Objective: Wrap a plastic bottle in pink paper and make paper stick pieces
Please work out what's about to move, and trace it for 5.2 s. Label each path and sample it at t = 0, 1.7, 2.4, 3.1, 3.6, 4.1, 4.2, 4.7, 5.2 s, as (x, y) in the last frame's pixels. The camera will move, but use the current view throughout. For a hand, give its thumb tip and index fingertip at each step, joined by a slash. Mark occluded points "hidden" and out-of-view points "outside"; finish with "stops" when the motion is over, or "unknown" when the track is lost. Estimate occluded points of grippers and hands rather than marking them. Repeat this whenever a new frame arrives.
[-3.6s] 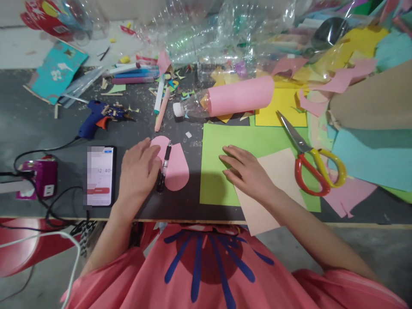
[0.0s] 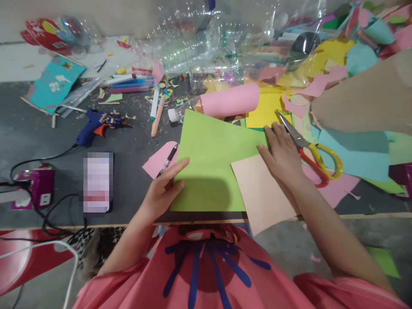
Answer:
black pen: (166, 164) (166, 164) (166, 164) (166, 164) (167, 163) (151, 158) (150, 159) (164, 162) (155, 167)
rounded pink paper cutout: (162, 156) (162, 156) (162, 156) (162, 156) (162, 156) (167, 156) (166, 156) (227, 129) (214, 143)
light green paper sheet: (225, 166) (158, 138) (214, 163) (243, 175) stops
peach paper sheet: (265, 191) (261, 187) (276, 117) stops
red and yellow scissors: (307, 149) (323, 150) stops
left hand: (184, 181)/(187, 161) (119, 182)/(102, 158) (167, 182)/(164, 164) (193, 189)/(202, 169) (169, 172)/(164, 168) (151, 168)/(149, 174) (149, 168)/(147, 174) (179, 171)/(176, 157) (191, 180)/(200, 163)
right hand: (258, 146)/(264, 128) (266, 164)/(274, 161) (272, 134)/(263, 127) (245, 178)/(240, 157) (217, 175)/(210, 166) (172, 157)/(175, 146) (173, 155)/(177, 151) (227, 123)/(233, 120) (218, 136)/(215, 134)

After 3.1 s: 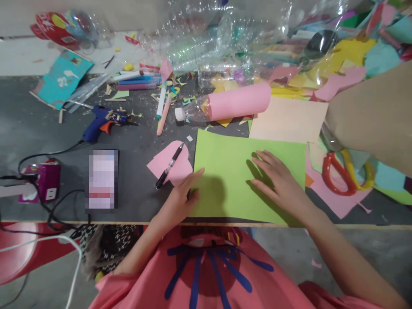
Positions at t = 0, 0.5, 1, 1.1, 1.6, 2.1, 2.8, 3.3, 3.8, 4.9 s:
black pen: (169, 167) (172, 163) (156, 157) (155, 157) (169, 161) (160, 166) (160, 166) (160, 166) (144, 151) (259, 151)
rounded pink paper cutout: (169, 154) (169, 154) (172, 156) (171, 155) (239, 131) (222, 145) (217, 144) (217, 131) (215, 137) (214, 137)
light green paper sheet: (249, 178) (250, 180) (250, 180) (250, 180) (250, 180) (250, 180) (253, 190) stops
left hand: (197, 190)/(207, 170) (173, 171)/(167, 167) (155, 166)/(153, 172) (153, 167)/(151, 172) (184, 170)/(180, 156) (195, 181)/(205, 164) (217, 195)/(226, 175) (220, 186)/(221, 167) (215, 179)/(216, 166) (222, 184)/(222, 158)
right hand: (250, 181)/(246, 159) (222, 177)/(214, 167) (177, 156)/(180, 145) (177, 154)/(181, 150) (236, 123)/(242, 121) (225, 136)/(222, 135) (222, 132)/(221, 131) (191, 146)/(184, 151) (162, 152)/(155, 153) (232, 137)/(224, 137)

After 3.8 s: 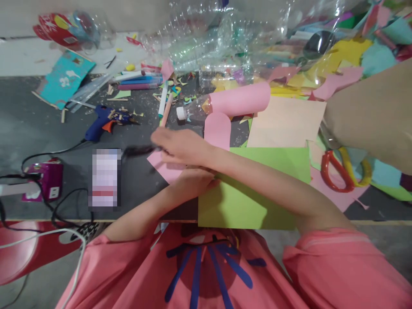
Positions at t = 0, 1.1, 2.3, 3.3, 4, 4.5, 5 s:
black pen: (147, 149) (260, 148) (270, 142) (267, 134) (266, 135) (267, 135) (235, 168)
left hand: (216, 177)/(217, 164) (223, 182)/(223, 156) (223, 182)/(223, 155) (221, 181)/(223, 154) (221, 180)/(223, 154) (221, 180)/(223, 154) (216, 169)/(223, 154)
right hand: (164, 150)/(157, 151) (233, 134)/(225, 135) (229, 137)/(238, 143) (229, 136)/(243, 147) (230, 138)/(243, 147) (230, 136)/(243, 146) (222, 150)/(220, 143)

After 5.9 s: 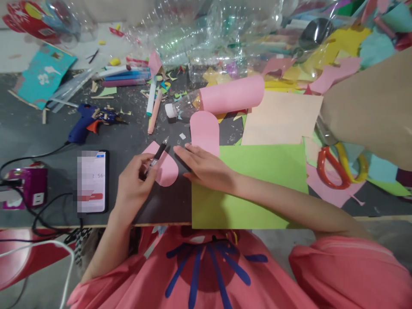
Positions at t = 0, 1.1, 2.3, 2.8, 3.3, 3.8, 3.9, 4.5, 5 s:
black pen: (154, 160) (149, 154) (151, 162) stops
rounded pink paper cutout: (205, 135) (182, 143) (164, 163) stops
light green paper sheet: (248, 186) (248, 186) (245, 184) (231, 182) (230, 204) (242, 189) (241, 189) (241, 184) (237, 187)
left hand: (156, 166)/(155, 159) (150, 163)/(143, 151) (192, 167)/(183, 134) (182, 150)/(178, 160) (225, 169)/(230, 171) (219, 147)/(213, 142) (217, 148)/(212, 143) (216, 152)/(210, 147) (212, 151)/(211, 148)
right hand: (186, 171)/(172, 152) (187, 152)/(176, 143) (240, 147)/(243, 150) (237, 151)/(243, 153) (214, 162)/(218, 166) (218, 141)/(223, 148) (215, 143)/(219, 149) (207, 144)/(214, 148) (226, 150)/(238, 154)

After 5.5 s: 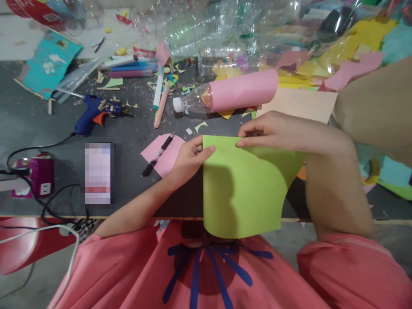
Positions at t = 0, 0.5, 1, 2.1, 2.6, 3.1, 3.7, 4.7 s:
light green paper sheet: (245, 185) (247, 188) (251, 190) (250, 189) (255, 198) (252, 196) (251, 194) (243, 180)
left hand: (220, 148)/(217, 146) (211, 138)/(201, 152) (209, 137)/(200, 153) (210, 141)/(215, 139) (214, 147)/(217, 144) (215, 148)/(218, 145) (210, 143)/(206, 128) (213, 150)/(207, 120)
right hand: (235, 146)/(250, 152) (235, 147)/(250, 152) (236, 145)/(251, 151) (238, 143)/(249, 151) (240, 149)/(247, 154) (229, 146)/(237, 151) (229, 145)/(238, 149) (225, 121)/(230, 128)

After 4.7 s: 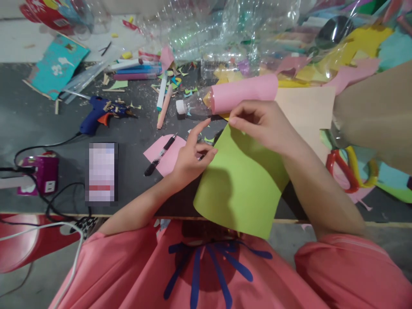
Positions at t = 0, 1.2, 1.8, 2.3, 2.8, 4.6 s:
light green paper sheet: (243, 180) (268, 155) (242, 174) hidden hidden (251, 108)
left hand: (214, 150)/(208, 121) (217, 156)/(218, 147) (213, 151)/(206, 158) (212, 158)/(210, 163) (216, 144)/(217, 142) (187, 124)/(210, 135)
right hand: (226, 122)/(231, 129) (266, 90)/(271, 93) (232, 113)/(237, 120) unknown

